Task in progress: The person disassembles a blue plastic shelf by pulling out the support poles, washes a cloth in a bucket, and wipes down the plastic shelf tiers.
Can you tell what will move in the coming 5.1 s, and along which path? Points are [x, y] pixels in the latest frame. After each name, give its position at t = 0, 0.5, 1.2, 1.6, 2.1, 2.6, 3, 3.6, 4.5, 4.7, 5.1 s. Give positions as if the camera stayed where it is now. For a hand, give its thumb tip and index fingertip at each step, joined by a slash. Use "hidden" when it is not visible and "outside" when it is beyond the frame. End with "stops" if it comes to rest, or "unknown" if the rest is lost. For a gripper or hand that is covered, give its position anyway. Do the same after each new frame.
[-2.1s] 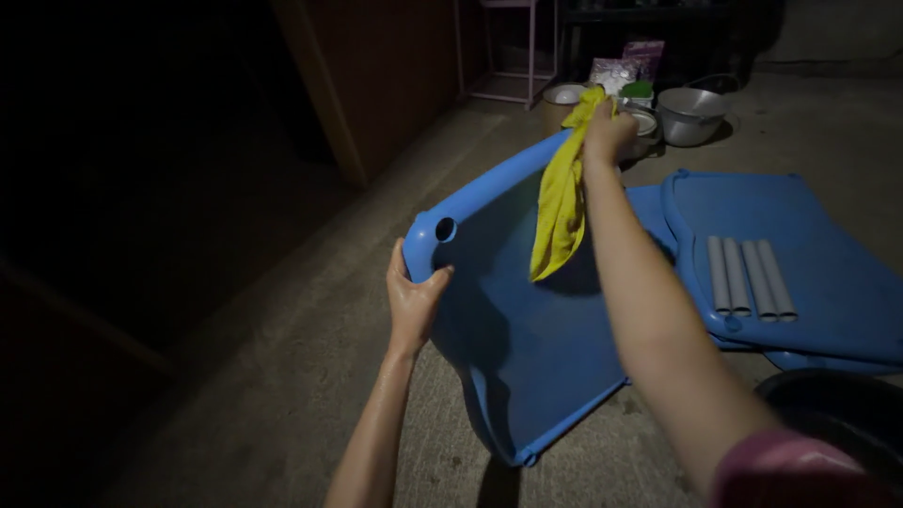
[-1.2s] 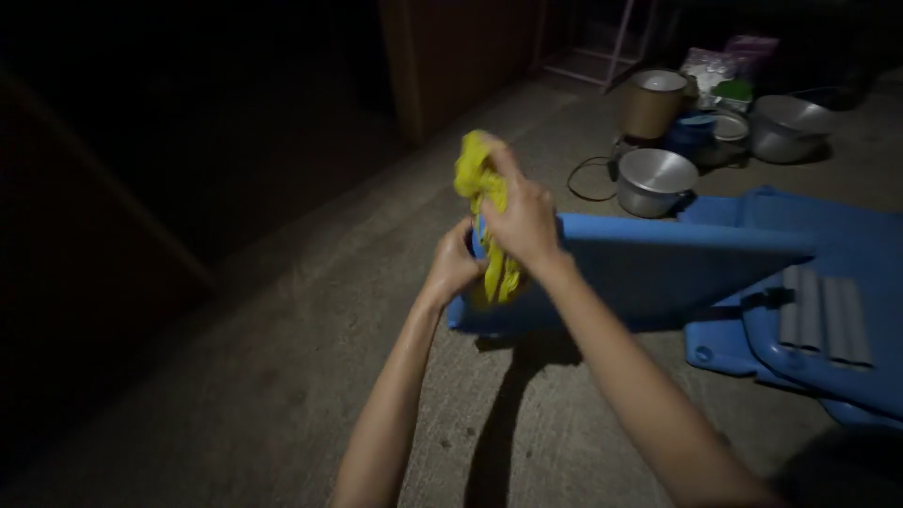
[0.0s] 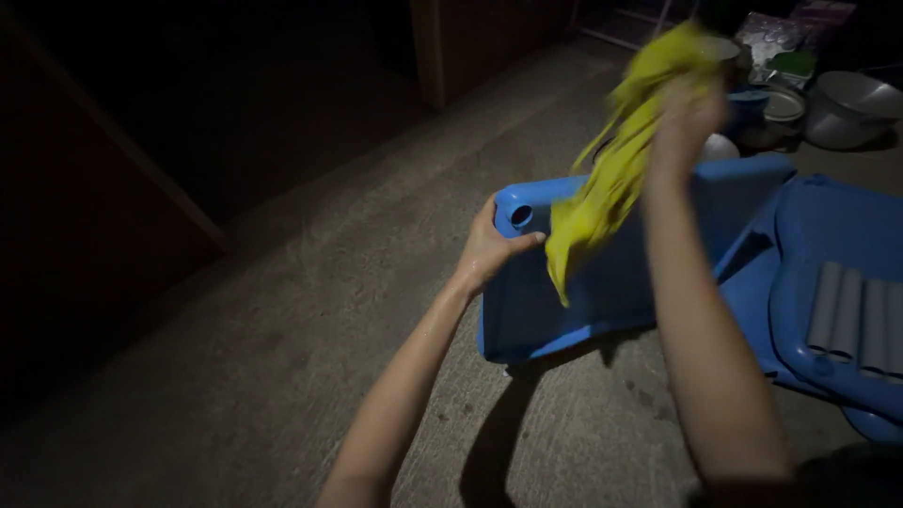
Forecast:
blue plastic shelf tier: [628, 254] [615, 252] [616, 255] [609, 258] [612, 255] [631, 240] [652, 239] [611, 253] [618, 237] [629, 227] [621, 275]
yellow cloth: [628, 148] [610, 209] [569, 201] [549, 202] [549, 193] [673, 176] [559, 215] [646, 215] [679, 156] [610, 182] [822, 231]
left hand: [539, 238]/[518, 196] [552, 231]/[526, 196] [570, 220]/[545, 184] [566, 220]/[558, 188] [555, 218]/[533, 183] [566, 226]/[547, 190] [563, 230]/[547, 192] [545, 238]/[533, 197] [539, 232]/[521, 188] [541, 223]/[518, 177] [525, 270]/[523, 217]
right hand: [669, 82]/[665, 74] [602, 182]/[594, 162] [583, 206]/[564, 183] [563, 204]/[540, 183] [549, 197]/[535, 173] [667, 142]/[677, 136] [542, 170]/[548, 166] [641, 158]/[644, 152] [688, 138]/[690, 129] [621, 142]/[630, 122] [856, 166]/[868, 158]

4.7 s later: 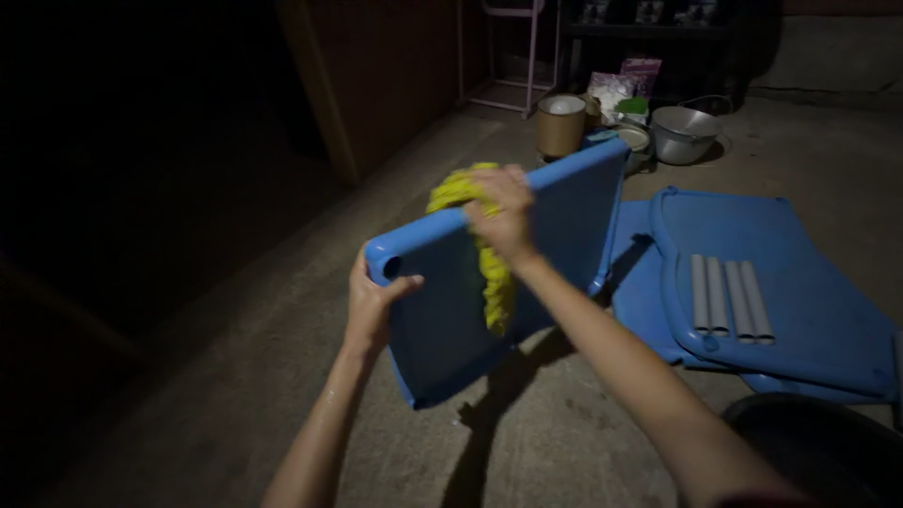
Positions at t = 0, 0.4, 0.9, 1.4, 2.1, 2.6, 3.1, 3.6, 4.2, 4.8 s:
blue plastic shelf tier: [497, 271] [514, 310] [507, 242] [451, 311] [436, 296] [458, 300] [460, 314] [458, 314] [468, 303] [476, 302]
yellow cloth: [483, 233] [673, 239] [656, 161] [438, 227] [494, 202] [391, 245] [400, 259] [477, 224] [447, 248] [381, 276]
left hand: [419, 282]/[397, 244] [409, 327]/[404, 279] [352, 274]/[275, 207] [459, 264]/[445, 227] [417, 279]/[404, 240] [407, 281]/[397, 242] [415, 292]/[407, 251] [400, 288]/[388, 247] [380, 281]/[372, 240] [385, 287]/[375, 246]
right hand: [483, 198]/[486, 181] [678, 184]/[686, 176] [665, 94]/[675, 68] [445, 159]/[407, 116] [490, 127]/[488, 103] [354, 195]/[329, 173] [368, 220]/[343, 199] [454, 129]/[452, 117] [422, 184]/[425, 159] [371, 242]/[342, 230]

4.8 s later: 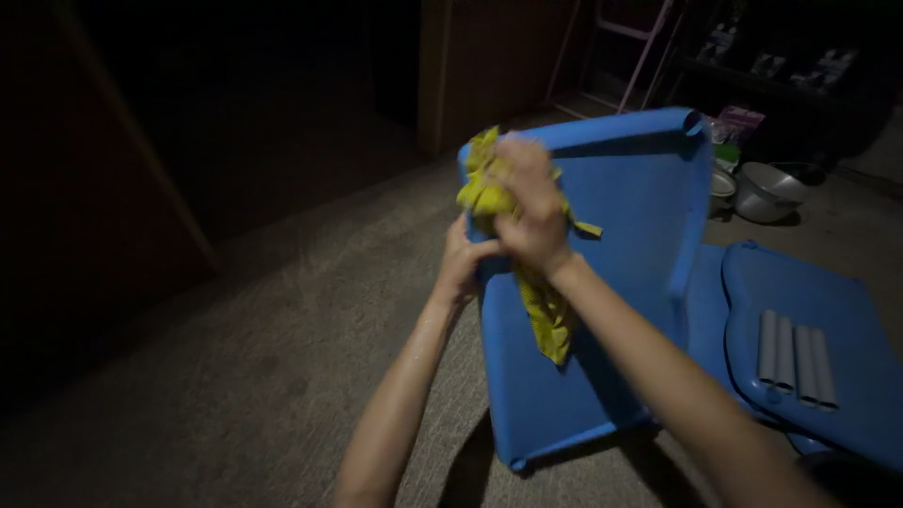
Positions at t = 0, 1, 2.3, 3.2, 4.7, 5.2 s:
blue plastic shelf tier: [593, 282] [569, 258] [563, 243] [607, 269] [597, 268] [582, 252]
yellow cloth: [515, 233] [698, 179] [605, 199] [606, 188] [655, 226] [707, 271]
left hand: [507, 246]/[503, 205] [525, 267]/[529, 231] [531, 240]/[523, 214] [546, 244]/[533, 218] [533, 264]/[530, 237] [515, 246]/[505, 204]
right hand: [513, 199]/[496, 179] [711, 116]/[716, 90] [608, 132]/[599, 123] [613, 168]/[614, 157] [654, 188]/[650, 179] [721, 200]/[719, 197]

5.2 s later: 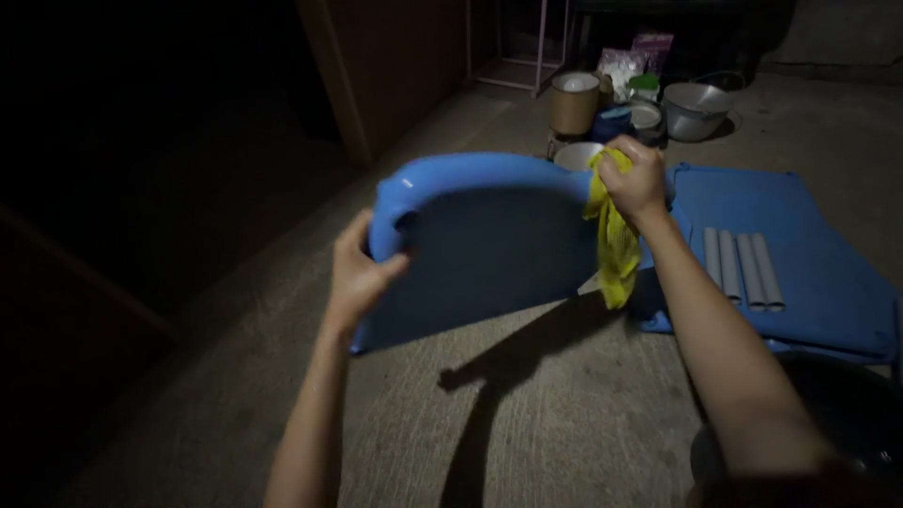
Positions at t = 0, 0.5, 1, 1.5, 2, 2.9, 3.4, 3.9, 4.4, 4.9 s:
blue plastic shelf tier: [487, 243] [516, 234] [511, 284] [539, 291] [498, 222] [533, 298] [544, 305] [551, 247] [494, 214] [528, 292]
yellow cloth: [612, 226] [527, 274] [582, 176] [535, 210] [486, 272] [526, 229] [575, 213] [558, 213] [427, 247] [429, 263]
left hand: [411, 258]/[394, 218] [490, 280]/[476, 244] [483, 305]/[482, 263] [474, 297]/[473, 264] [433, 273]/[425, 240] [466, 311]/[464, 261] [479, 336]/[474, 270] [460, 285]/[448, 229] [417, 271]/[409, 225] [402, 255]/[408, 242]
right hand: [604, 156]/[604, 153] [485, 210]/[492, 197] [598, 114]/[614, 90] [524, 159]/[522, 131] [455, 283]/[435, 263] [503, 165]/[496, 145] [562, 125]/[576, 103] [516, 125]/[521, 127] [424, 215]/[436, 183] [422, 243]/[418, 198]

